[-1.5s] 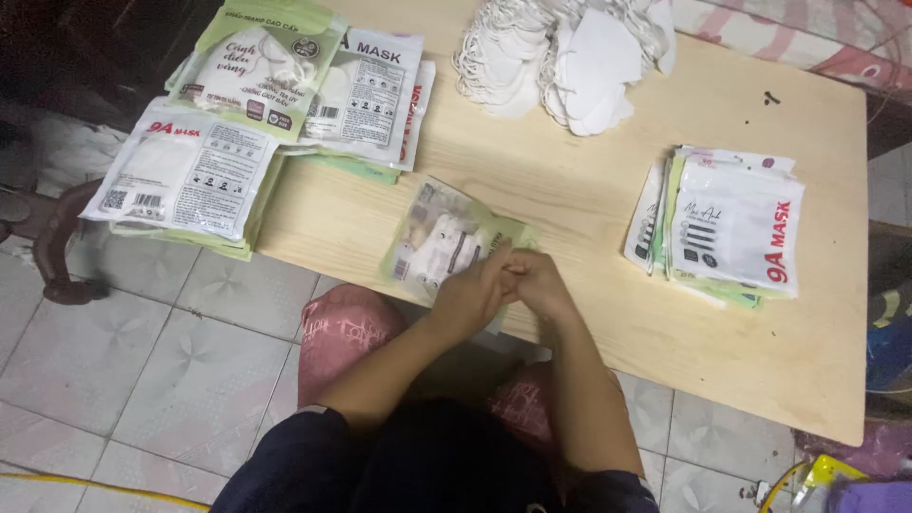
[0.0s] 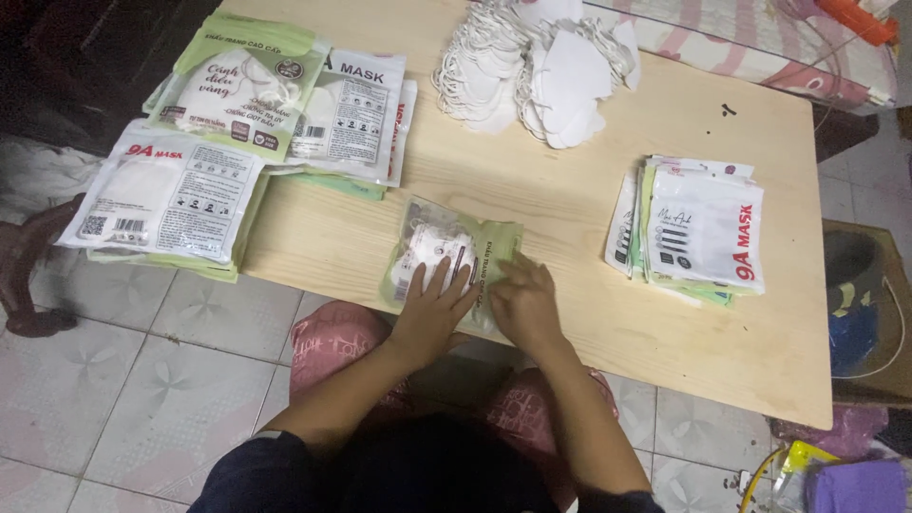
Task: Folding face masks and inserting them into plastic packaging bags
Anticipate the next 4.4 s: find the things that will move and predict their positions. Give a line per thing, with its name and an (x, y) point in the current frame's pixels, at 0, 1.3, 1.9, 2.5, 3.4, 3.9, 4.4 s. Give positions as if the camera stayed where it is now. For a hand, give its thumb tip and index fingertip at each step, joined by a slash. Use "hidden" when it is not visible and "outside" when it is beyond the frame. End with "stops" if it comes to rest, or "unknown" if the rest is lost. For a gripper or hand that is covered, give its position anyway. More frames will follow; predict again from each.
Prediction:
green pouch of masks: (450, 266) (480, 272) (472, 290) (476, 299) (485, 247) (391, 116) (344, 105)
left hand: (466, 338)/(476, 287) (441, 282)/(444, 306) (439, 249)/(446, 259) (434, 251)/(443, 260) (357, 263)/(352, 251) (242, 97)/(221, 56) (234, 85)/(224, 69)
right hand: (493, 293)/(489, 291) (535, 291)/(570, 243) (512, 289)/(508, 283) (501, 300)/(502, 293) (501, 279)/(514, 255) (413, 125)/(429, 103) (347, 107)/(375, 99)

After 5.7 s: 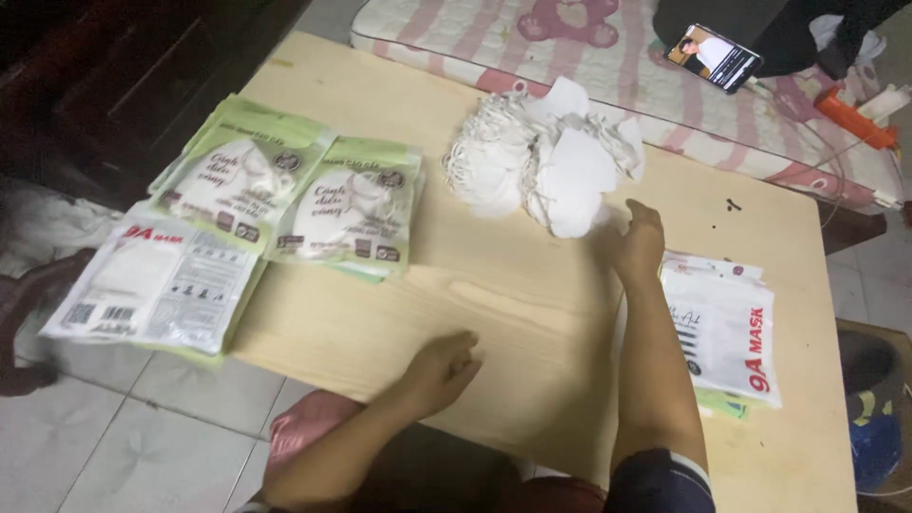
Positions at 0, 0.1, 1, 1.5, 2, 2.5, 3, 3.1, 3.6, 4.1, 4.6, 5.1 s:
bunch of white masks: (577, 174) (577, 174) (600, 186) (605, 186) (635, 181) (535, 315) (518, 326) (519, 331) (560, 359) (542, 332) (538, 316) (543, 313)
left hand: (478, 366)/(477, 341) (485, 360)/(488, 351) (490, 362)/(486, 356) (494, 366)/(487, 364) (490, 375)/(479, 377) (496, 330)/(502, 302) (455, 364)/(443, 346) (442, 367)/(437, 347) (554, 338)/(541, 315) (506, 314)/(467, 281) (530, 301)/(524, 241) (496, 325)/(496, 307)
right hand: (611, 228)/(629, 205) (632, 225)/(654, 188) (623, 203)/(657, 152) (634, 188)/(637, 157) (665, 189)/(674, 161) (586, 327)/(592, 280) (538, 375)/(522, 329) (540, 372)/(525, 326) (671, 359)/(666, 341) (579, 323)/(622, 302) (535, 330)/(565, 320) (538, 338)/(575, 307)

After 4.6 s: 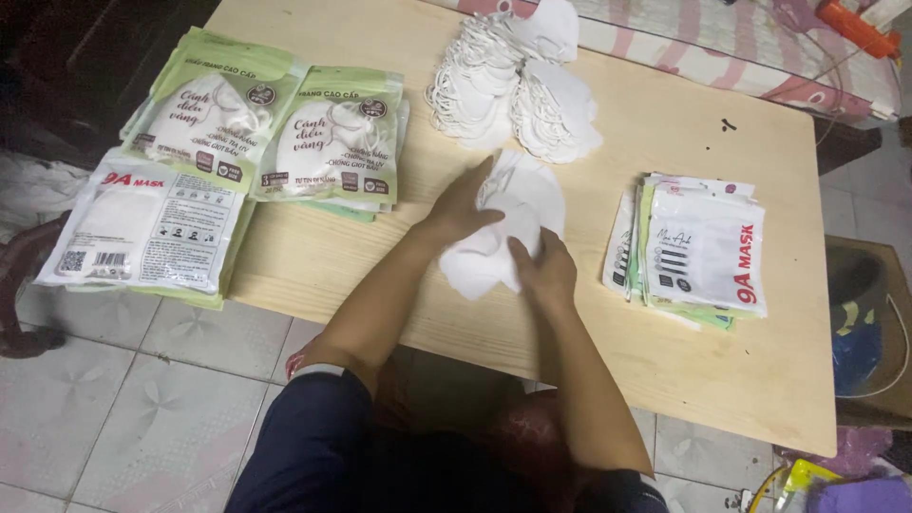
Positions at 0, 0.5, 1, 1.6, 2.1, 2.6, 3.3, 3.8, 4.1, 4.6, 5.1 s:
bunch of white masks: (509, 221) (511, 213) (494, 192) stops
stack of folded white masks: hidden hidden (481, 284) (458, 284) (451, 271) (475, 301) (460, 287) (446, 277) (445, 275) (463, 296) (459, 290)
white face mask: hidden hidden hidden (495, 223) (554, 252) (482, 302) hidden hidden hidden hidden hidden
white face mask: hidden hidden hidden hidden hidden hidden (496, 224) (547, 242) (534, 276) (470, 294) hidden
left hand: (503, 214)/(491, 157) (471, 237)/(469, 221) (484, 276)/(495, 247) (449, 255)/(465, 243) (435, 244)/(449, 240) (459, 253)/(475, 252) (448, 249)/(463, 245) (429, 238)/(445, 232) (426, 237)/(443, 235) (451, 253)/(467, 254) (451, 250)/(464, 243)
right hand: (510, 240)/(538, 229) (514, 248)/(546, 214) (504, 267)/(511, 258) (482, 238)/(518, 203) (584, 236)/(598, 233) (488, 271)/(496, 269) (504, 230)/(534, 204) (591, 231)/(596, 224) (578, 253)/(584, 236) (495, 268)/(504, 258) (532, 227)/(535, 223)

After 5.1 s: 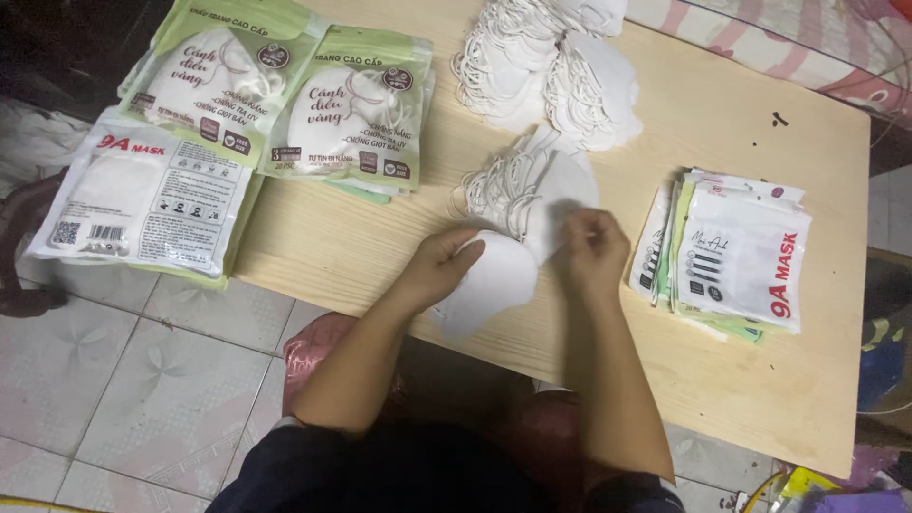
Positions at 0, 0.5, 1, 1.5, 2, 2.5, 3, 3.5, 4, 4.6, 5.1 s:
white face mask: hidden (555, 207) (574, 285) (500, 285) hidden hidden hidden hidden hidden hidden hidden
white face mask: hidden hidden hidden hidden (561, 202) (562, 206) (562, 208) (596, 242) (504, 277) hidden hidden
white face mask: hidden hidden hidden hidden hidden hidden hidden hidden hidden (566, 206) (605, 221)
left hand: (480, 239)/(494, 232) (472, 233)/(489, 223) (468, 225)/(487, 219) (483, 234)/(499, 236) (481, 237)/(497, 230) (477, 231)/(496, 221) (479, 229)/(497, 221) (475, 228)/(489, 217) (471, 226)/(489, 223) (481, 233)/(499, 227) (477, 231)/(491, 223)
right hand: (567, 219)/(571, 216) (574, 210)/(591, 198) (598, 241)/(604, 234) (521, 248)/(525, 242) (556, 219)/(607, 188) (591, 210)/(599, 202) (597, 211)/(600, 212) (661, 219)/(663, 224) (540, 241)/(545, 238) (566, 221)/(608, 194) (642, 211)/(653, 208)

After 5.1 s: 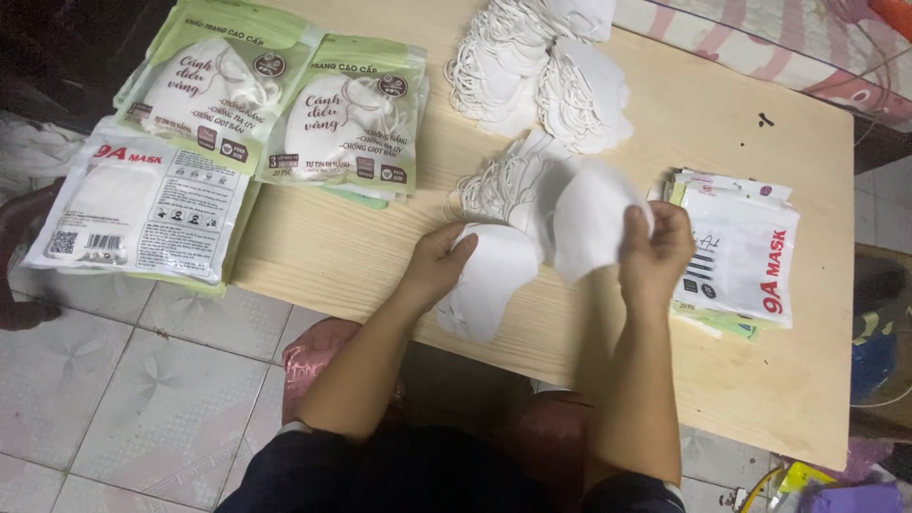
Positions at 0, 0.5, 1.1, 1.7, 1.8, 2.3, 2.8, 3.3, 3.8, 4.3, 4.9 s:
white face mask: (596, 221) (505, 278) hidden hidden hidden hidden hidden hidden hidden hidden hidden
white face mask: hidden hidden (553, 199) (562, 203) (563, 206) (562, 256) (499, 282) hidden hidden hidden hidden
white face mask: hidden hidden hidden hidden hidden hidden hidden (557, 199) (548, 197) (548, 197) (487, 275)
left hand: (471, 234)/(484, 225) (466, 227)/(481, 224) (478, 234)/(489, 226) (477, 237)/(490, 229) (476, 237)/(489, 228) (470, 235)/(483, 226) (477, 234)/(488, 230) (476, 239)/(487, 225) (472, 254)/(493, 250) (475, 250)/(491, 244) (471, 228)/(479, 235)
right hand: (632, 210)/(642, 207) (533, 242)/(538, 240) (559, 209)/(583, 198) (551, 220)/(604, 187) (566, 206)/(596, 188) (572, 232)/(577, 228) (503, 244)/(513, 242) (560, 214)/(604, 195) (555, 211)/(577, 196) (581, 228)/(570, 202) (520, 291)/(494, 272)

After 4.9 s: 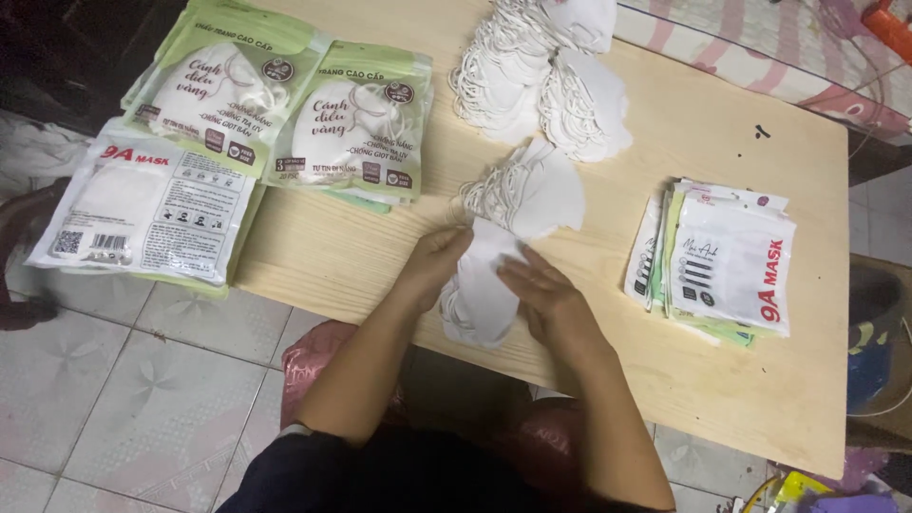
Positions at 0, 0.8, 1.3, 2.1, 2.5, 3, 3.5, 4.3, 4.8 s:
stack of folded white masks: (479, 285) (481, 292) (456, 287) (461, 281) (453, 291) (453, 290) (457, 294) (454, 295) (470, 292)
white face mask: hidden (545, 196) (545, 199) (591, 290) (517, 289) (497, 283) (504, 296) (514, 302) (480, 297)
left hand: (473, 231)/(480, 238) (482, 245)/(482, 251) (454, 237)/(459, 245) (452, 228)/(468, 228) (464, 233)/(481, 236) (464, 236)/(480, 240) (465, 240)/(480, 250) stops
right hand: (521, 293)/(496, 274) (557, 176)/(594, 158) (556, 198)/(592, 170) (650, 262)/(656, 251) (552, 256)/(555, 246) (536, 254)/(540, 248) (529, 261)/(536, 250) (541, 255)/(543, 250) (526, 229)/(527, 222)

